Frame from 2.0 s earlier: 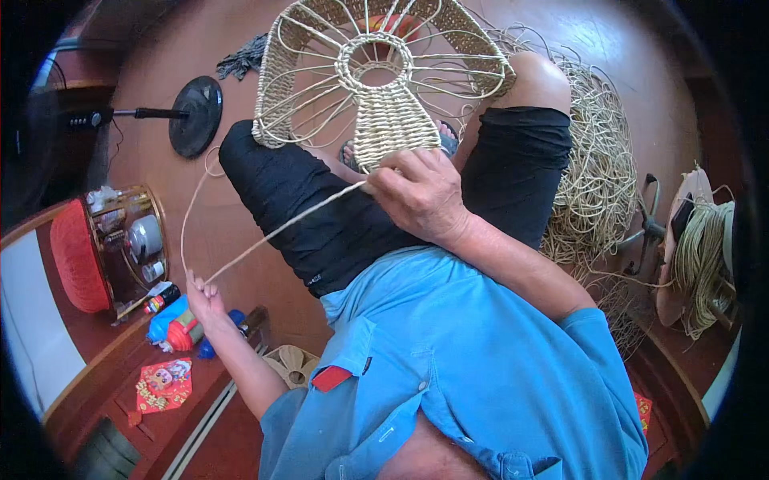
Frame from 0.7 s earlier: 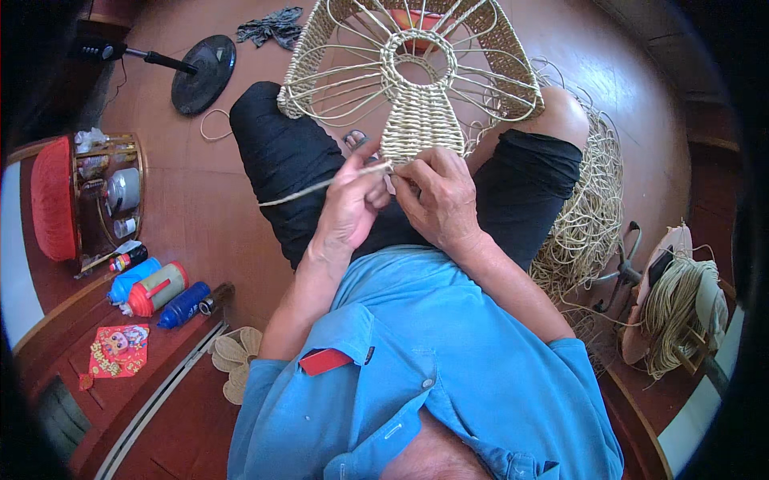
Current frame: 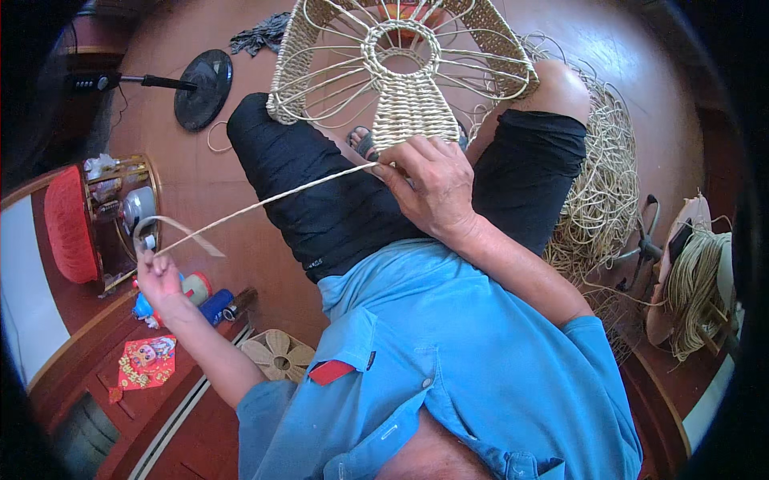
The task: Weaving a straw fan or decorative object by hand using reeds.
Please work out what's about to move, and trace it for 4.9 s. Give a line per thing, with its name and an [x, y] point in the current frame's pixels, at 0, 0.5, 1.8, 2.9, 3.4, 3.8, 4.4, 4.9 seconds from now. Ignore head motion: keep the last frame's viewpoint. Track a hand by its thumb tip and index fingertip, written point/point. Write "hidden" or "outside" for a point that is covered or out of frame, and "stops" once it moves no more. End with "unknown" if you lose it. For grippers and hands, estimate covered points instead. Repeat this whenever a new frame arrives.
straw weaving strand: [228, 217] [303, 141] [311, 155] [311, 169] stops
left hand: [135, 243]/[138, 232] [396, 166]/[392, 158] [407, 175]/[393, 161] [403, 174]/[392, 163] [413, 182]/[427, 153] [426, 178]/[425, 159] [420, 177]/[419, 159] [421, 175]/[418, 159]
right hand: [381, 173]/[389, 166] [406, 149]/[413, 144] [413, 157]/[412, 138] [421, 154]/[424, 131] [430, 157]/[435, 137] [446, 157]/[433, 141] [427, 155]/[414, 135] [431, 160]/[418, 144]

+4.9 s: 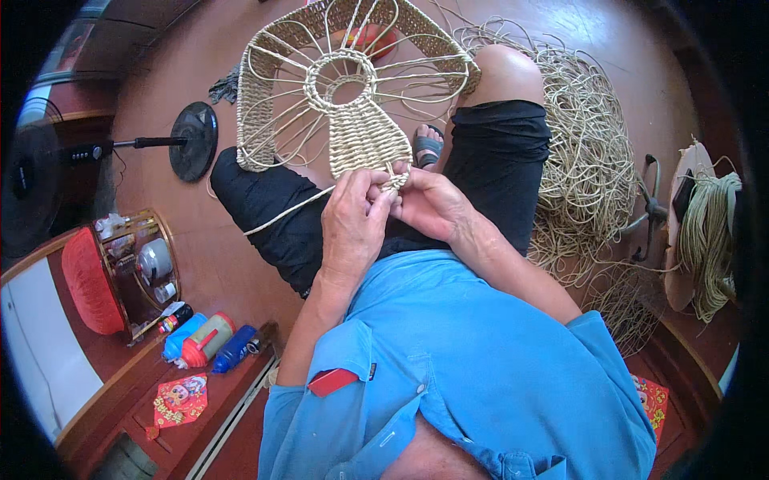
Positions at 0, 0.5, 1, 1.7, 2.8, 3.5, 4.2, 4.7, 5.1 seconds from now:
straw weaving strand: [293, 209] [295, 208] [294, 209] [297, 210] [435, 157] [474, 158] [503, 164] [509, 171] [496, 165]
right hand: [399, 177]/[386, 163] [409, 174]/[400, 151] [410, 178]/[421, 151] [402, 180]/[413, 171] [464, 161]/[473, 150] [544, 157]/[542, 132] [416, 173]/[414, 171] [418, 171]/[412, 169] [418, 166]/[416, 160]

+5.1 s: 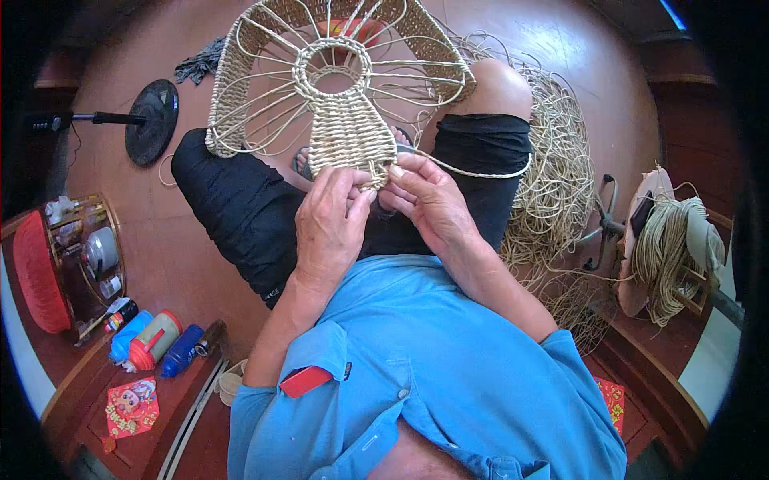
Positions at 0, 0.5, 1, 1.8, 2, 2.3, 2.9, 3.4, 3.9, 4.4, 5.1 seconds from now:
straw weaving strand: [475, 174] [471, 159] [484, 176] [504, 170] [529, 167] [522, 166] [506, 209] [506, 199] [503, 205] [503, 210] [516, 193]
left hand: [364, 193]/[363, 178] [371, 196]/[366, 182] [366, 194]/[362, 180] [371, 198]/[381, 172] [371, 203]/[391, 168] [368, 203]/[395, 168] [370, 204]/[392, 169] [369, 198]/[384, 168] [367, 195]/[371, 156] [376, 180]/[374, 165] [390, 180]/[394, 165]
right hand: [396, 168]/[393, 161] [392, 171]/[380, 143] [392, 165]/[406, 153] [563, 162]/[564, 156] [587, 159]/[588, 154] [568, 145]/[568, 133] [400, 180]/[387, 173] [395, 168]/[391, 165] [399, 167]/[392, 162] [394, 168]/[396, 158] [396, 167]/[399, 158]

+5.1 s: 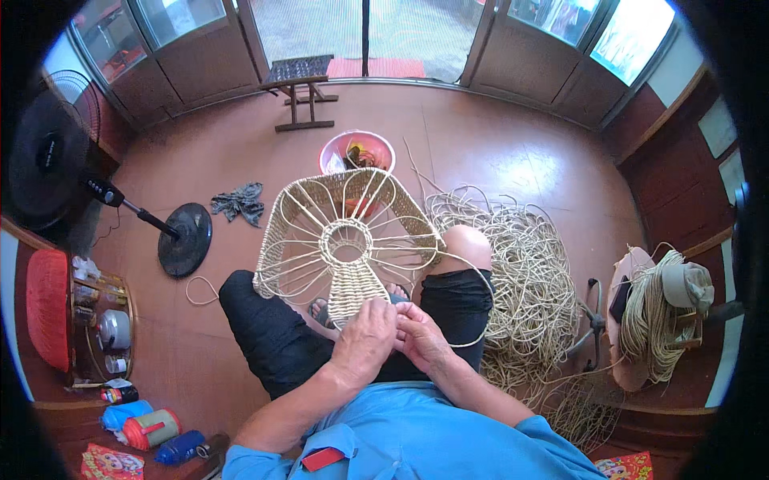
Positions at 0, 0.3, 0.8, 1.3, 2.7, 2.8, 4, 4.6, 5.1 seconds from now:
straw weaving strand: [487, 324] [483, 333] [480, 306] [307, 301] [411, 274] [412, 274] [417, 280] stops
left hand: [388, 326]/[390, 316] [387, 318]/[392, 298] [388, 334]/[404, 309] [309, 326]/[303, 319] [354, 321]/[354, 304] [356, 321]/[357, 303] [357, 323]/[345, 308] [354, 325]/[341, 311] [349, 326]/[337, 314]
right hand: [392, 317]/[395, 310] [389, 313]/[393, 309] [391, 321]/[388, 308] [388, 333]/[372, 321] [384, 335]/[374, 322] [385, 335]/[374, 322] [387, 333]/[383, 323] [388, 334]/[383, 324] [382, 337]/[379, 326]

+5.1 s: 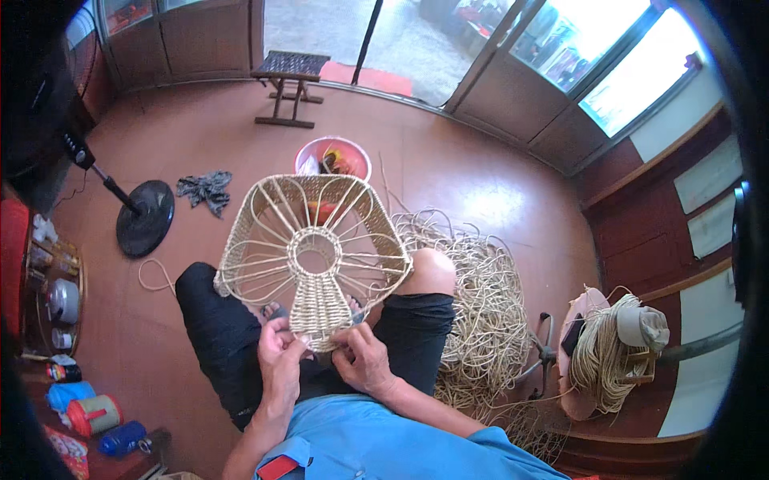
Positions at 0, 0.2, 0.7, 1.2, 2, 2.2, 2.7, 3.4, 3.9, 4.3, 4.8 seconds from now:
straw weaving strand: [379, 296] [379, 298] [381, 298] [379, 301] [272, 333] [235, 340] [145, 347] [191, 330] [241, 305] [242, 322] [238, 337]
left hand: [306, 335]/[295, 321] [302, 332]/[296, 319] [301, 340]/[301, 315] [295, 336]/[298, 324] [241, 339]/[248, 326] [195, 345]/[200, 334] [74, 332]/[76, 317] [140, 306]/[147, 299] [287, 339]/[294, 325] [299, 330]/[301, 323] [199, 328]/[206, 315]
right hand: [339, 349]/[337, 338] [338, 348]/[337, 337] [339, 348]/[336, 336] [337, 348]/[336, 337] [327, 347]/[318, 330] [319, 347]/[306, 332] [296, 339]/[302, 335] [309, 341]/[309, 335] [309, 346]/[309, 335] [311, 346]/[310, 336] [321, 341]/[327, 330]

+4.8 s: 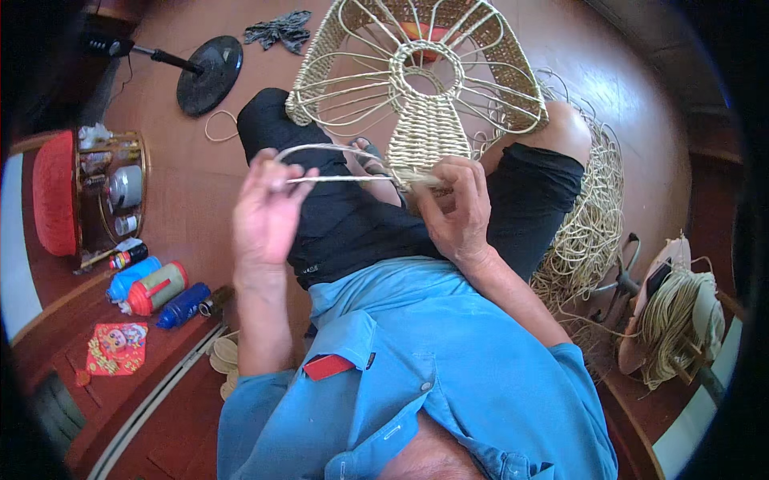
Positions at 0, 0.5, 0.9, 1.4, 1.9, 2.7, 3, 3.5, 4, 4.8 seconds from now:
straw weaving strand: [315, 179] [204, 194] [348, 165] [281, 209] [279, 202] [298, 183] [307, 177] [306, 183] [346, 159] [336, 172]
left hand: [264, 171]/[273, 154] [105, 179]/[109, 159] [310, 162]/[319, 153] [368, 170]/[371, 164] [376, 171]/[382, 161] [409, 181]/[414, 171] [428, 175]/[431, 163] [429, 182]/[435, 170] [428, 173]/[434, 165] [426, 182]/[451, 158]
right hand: [422, 189]/[433, 175] [439, 173]/[469, 149] [431, 176]/[420, 161] [427, 184]/[418, 164] [425, 184]/[423, 164] [424, 187]/[417, 165] [421, 189]/[417, 162] [425, 191]/[424, 156] [425, 193]/[426, 159] [439, 188]/[445, 161]

